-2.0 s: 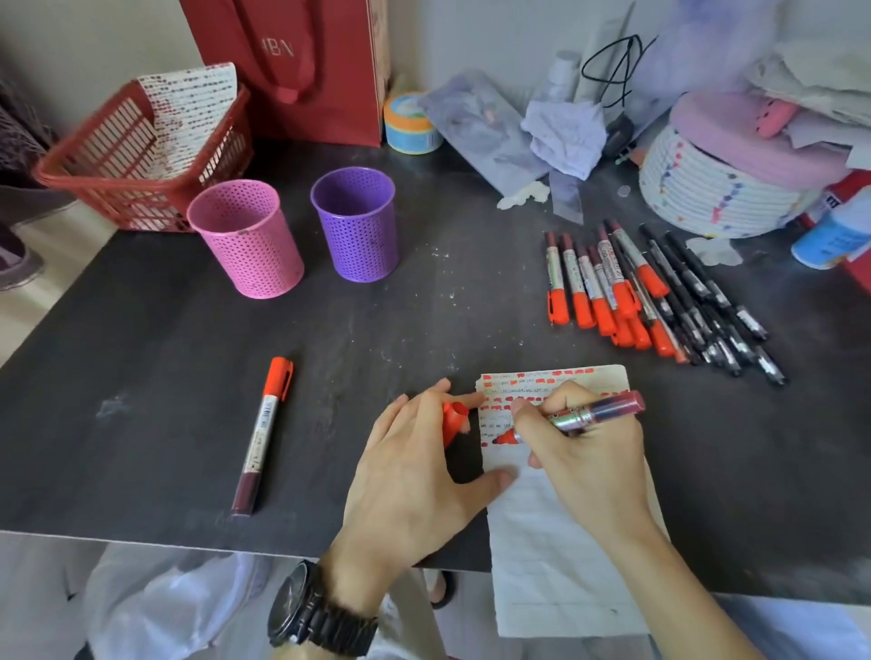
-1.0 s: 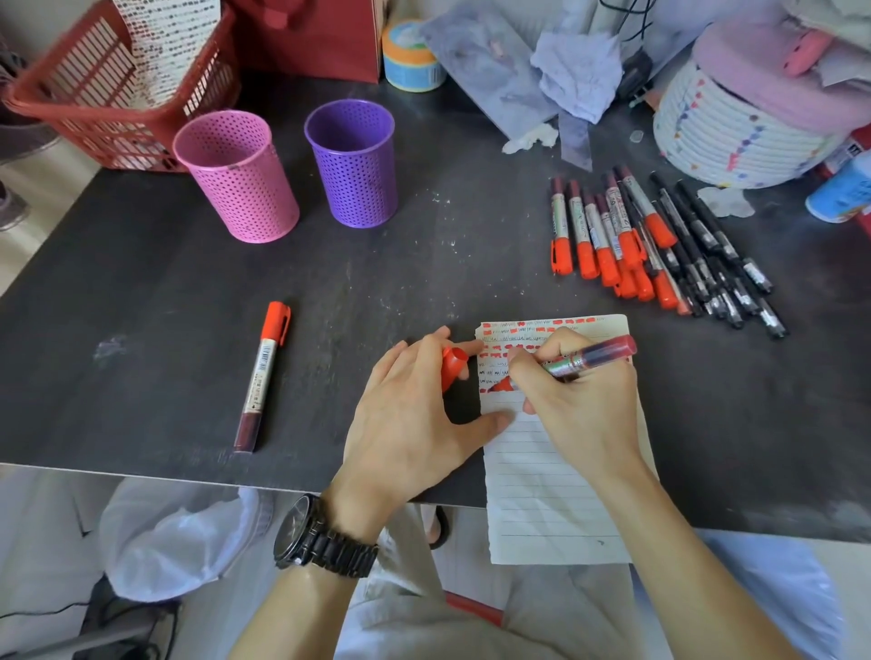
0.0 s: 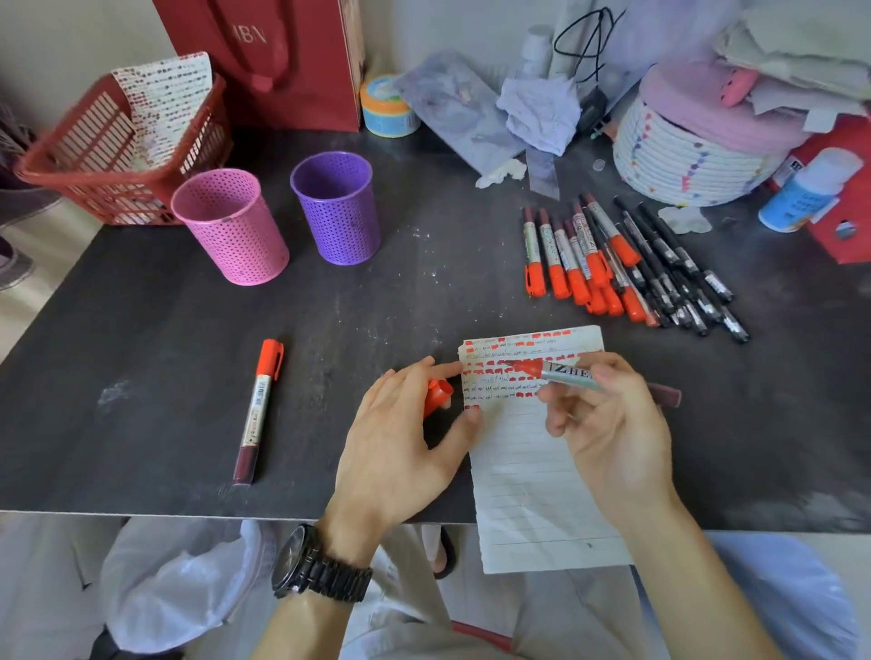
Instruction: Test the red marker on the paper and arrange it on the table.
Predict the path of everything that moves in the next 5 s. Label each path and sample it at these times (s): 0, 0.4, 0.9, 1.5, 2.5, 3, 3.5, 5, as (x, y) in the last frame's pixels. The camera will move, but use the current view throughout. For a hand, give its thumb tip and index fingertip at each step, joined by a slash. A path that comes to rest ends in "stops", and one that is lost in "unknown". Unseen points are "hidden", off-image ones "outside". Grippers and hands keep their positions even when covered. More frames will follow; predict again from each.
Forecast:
red marker: (592, 380) (564, 384) (521, 404) (490, 482) (483, 559) (401, 570) (337, 395) (289, 391)
lined paper with red marks: (543, 446) (543, 446) (543, 446) (543, 446) (543, 446) (543, 446) (543, 446) (551, 463)
left hand: (474, 408)/(459, 363) (455, 391)/(460, 367) (472, 407)/(478, 375) (465, 450)/(472, 422) (480, 431)/(427, 489) (336, 425)/(332, 494) (218, 406)/(227, 376) (268, 401)/(266, 361)
right hand: (584, 374)/(571, 370) (567, 373)/(557, 372) (523, 399)/(521, 393) (527, 508)/(489, 552) (519, 622)/outside (420, 640)/(408, 642) (307, 408)/(313, 415) (568, 475)/(540, 434)

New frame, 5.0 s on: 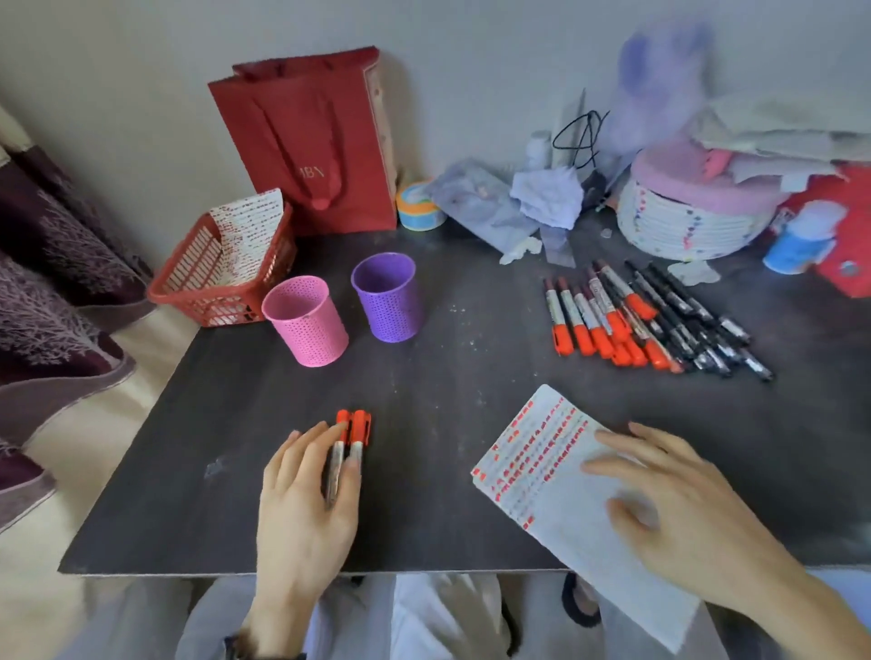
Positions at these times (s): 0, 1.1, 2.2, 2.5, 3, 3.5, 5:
red marker: (557, 316) (536, 314) (623, 624) (684, 614) (654, 452) (586, 403) (576, 433)
lined paper with red marks: (599, 506) (566, 486) (583, 502) (583, 502) (575, 489) (583, 506) (576, 505)
left hand: (344, 464)/(341, 429) (528, 319)/(527, 339) (570, 569)/(574, 657) (573, 600)/outside (501, 452)/(485, 448) (528, 481)/(491, 433) (534, 492)/(490, 449)
right hand: (618, 519)/(585, 480) (599, 502)/(593, 464) (669, 522)/(711, 602) (708, 514)/(754, 588) (716, 419)/(666, 446) (549, 387)/(551, 398) (533, 430)/(544, 451)

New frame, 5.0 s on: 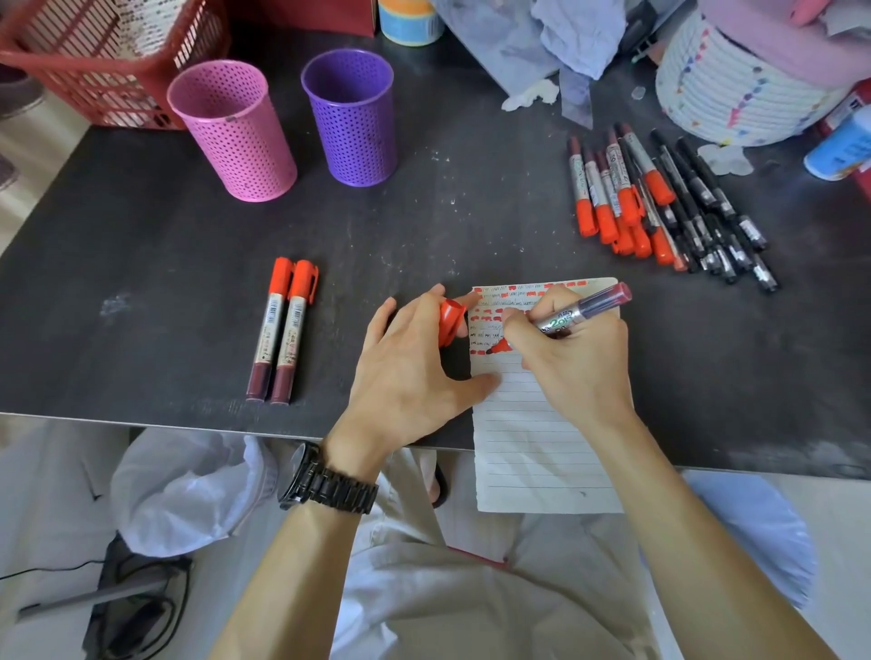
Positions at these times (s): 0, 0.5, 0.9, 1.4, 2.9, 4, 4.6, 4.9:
red marker: (562, 318) (563, 318) (564, 316) (576, 314) (617, 452) (587, 483) (525, 493) (483, 478)
left hand: (499, 376)/(460, 323) (497, 374)/(465, 315) (497, 372)/(468, 297) (493, 374)/(469, 312) (479, 465)/(449, 433) (492, 457)/(529, 474) (460, 421)/(484, 462) (349, 331)/(405, 318)
right hand: (512, 310)/(520, 333) (512, 309)/(521, 329) (513, 306)/(522, 330) (523, 303)/(533, 328) (652, 412)/(600, 440) (613, 448)/(618, 427) (564, 460)/(533, 529) (518, 508)/(477, 539)

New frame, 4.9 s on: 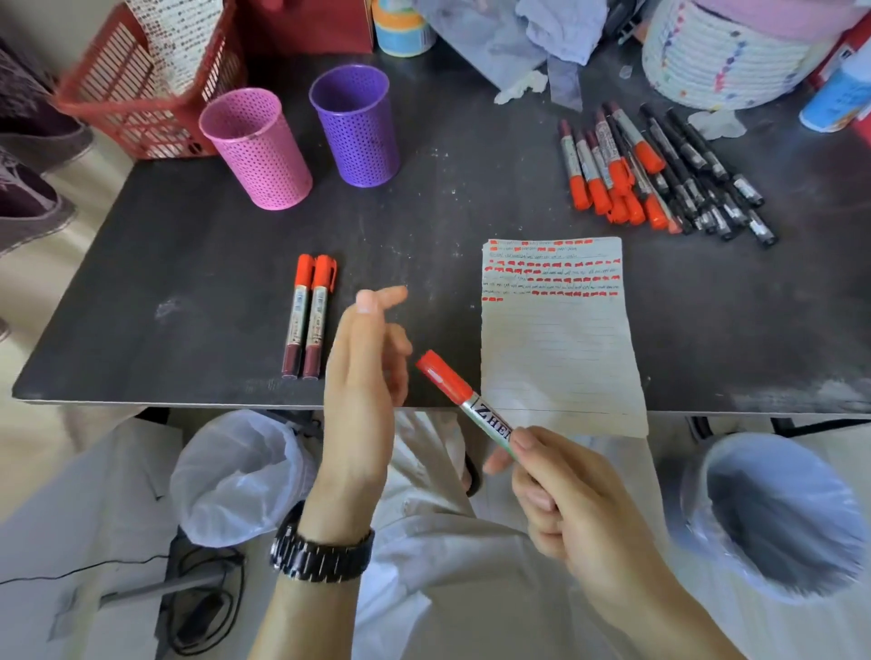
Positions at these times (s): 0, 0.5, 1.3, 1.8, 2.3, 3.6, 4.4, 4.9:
red marker: (487, 418) (476, 432) (395, 435) (346, 369) (342, 321) hidden (343, 306) (343, 306)
red marker: (573, 163) (573, 163) (573, 163) (573, 163) (573, 163) (573, 163) (547, 175) (544, 168)
left hand: (361, 295)/(409, 287) (431, 290)/(401, 363) (300, 326)/(285, 397) (210, 282)/(240, 271) (303, 324)/(306, 287) (379, 283)/(372, 257) (565, 196)/(541, 152) (570, 203)/(545, 189)
right hand: (517, 437)/(487, 474) (498, 452)/(456, 488) (417, 440)/(408, 435) (355, 383)/(357, 381) (347, 318)/(345, 308) (627, 283)/(624, 257) (633, 297)/(642, 263) (634, 297)/(642, 262)

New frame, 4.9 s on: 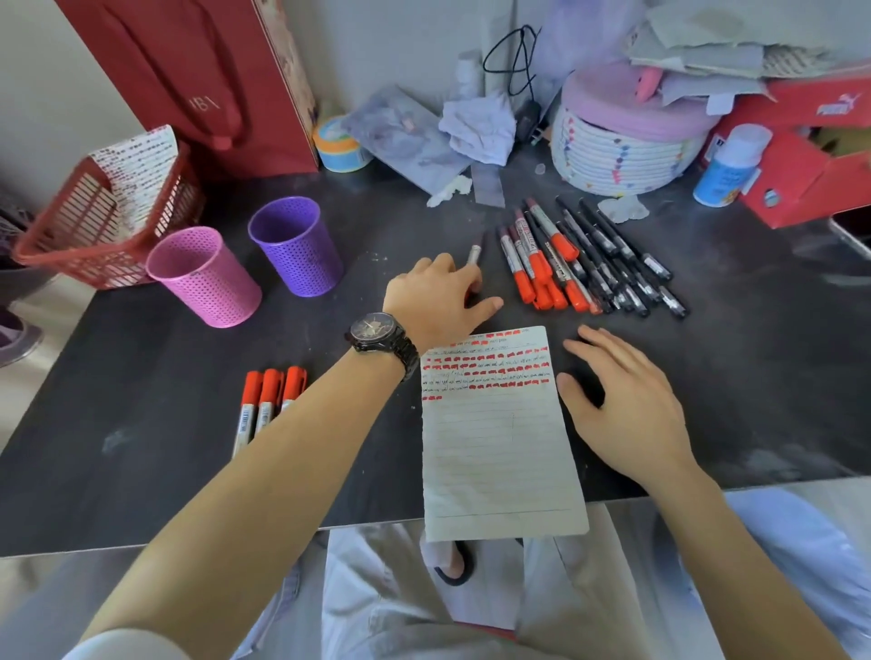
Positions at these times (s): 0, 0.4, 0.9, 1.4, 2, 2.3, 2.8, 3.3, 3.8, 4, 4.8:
red marker: (471, 265) (409, 264) (379, 411) (438, 479) (469, 537) (671, 415) (559, 370) (508, 355) (512, 380) stops
lined paper with red marks: (497, 429) (497, 429) (497, 429) (497, 429) (497, 429) (497, 429) (501, 444) (498, 449) (487, 446) stops
left hand: (496, 297)/(475, 284) (391, 286)/(393, 274) (343, 440)/(386, 436) (394, 481)/(443, 534) (422, 495)/(422, 576) (301, 516)/(295, 598) (439, 415)/(412, 376) (458, 425)/(414, 374) (448, 423)/(415, 378) (426, 421)/(412, 381) (421, 423)/(412, 387)
right hand: (566, 380)/(569, 344) (556, 372)/(563, 338) (545, 396)/(543, 358) (433, 440)/(439, 467) (508, 430)/(538, 507) (657, 342)/(698, 401) (608, 316)/(531, 359) (464, 339)/(462, 361) (470, 368)/(481, 393) (472, 372)/(476, 397) (470, 373)/(470, 396)

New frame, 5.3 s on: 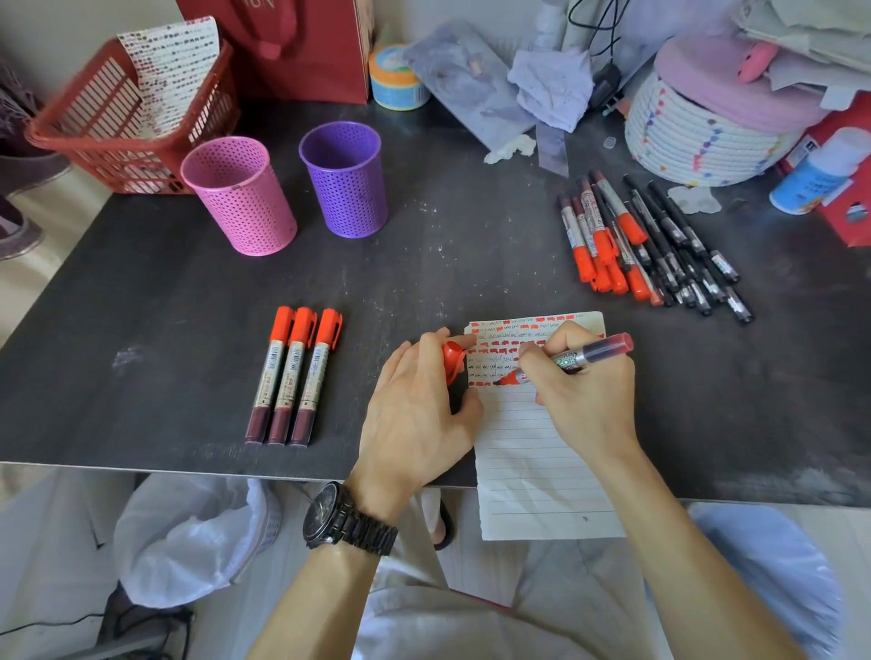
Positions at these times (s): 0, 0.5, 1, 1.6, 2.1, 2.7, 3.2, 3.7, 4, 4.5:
red marker: (566, 361) (602, 344) (624, 407) (605, 495) (567, 516) (540, 537) (506, 538) (467, 530) (446, 529) (364, 497)
left hand: (465, 391)/(457, 347) (468, 387)/(459, 344) (447, 384)/(457, 369) (453, 499)/(465, 485) (490, 521)/(499, 493) (509, 554)/(501, 517) (484, 531)/(466, 428) (417, 380)/(382, 457) (400, 379)/(359, 455) (345, 333)/(301, 402)
right hand: (529, 347)/(536, 372) (565, 308)/(573, 340) (620, 392)/(597, 395) (615, 460)/(585, 491) (592, 471)/(563, 520) (580, 507)/(529, 530) (546, 548)/(503, 555) (497, 559)/(454, 569) (478, 561)/(432, 554) (358, 530)/(375, 540)

